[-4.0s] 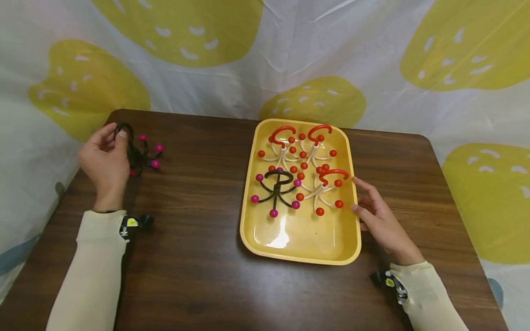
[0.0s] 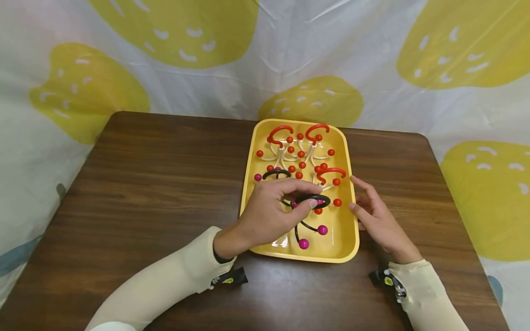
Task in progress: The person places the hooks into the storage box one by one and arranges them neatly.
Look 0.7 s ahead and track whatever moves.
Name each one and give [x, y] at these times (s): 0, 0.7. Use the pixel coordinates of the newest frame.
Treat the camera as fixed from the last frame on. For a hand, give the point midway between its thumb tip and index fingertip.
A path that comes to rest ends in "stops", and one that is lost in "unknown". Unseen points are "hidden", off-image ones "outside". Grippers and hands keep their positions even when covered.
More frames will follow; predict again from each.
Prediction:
left hand: [319, 196] [317, 208]

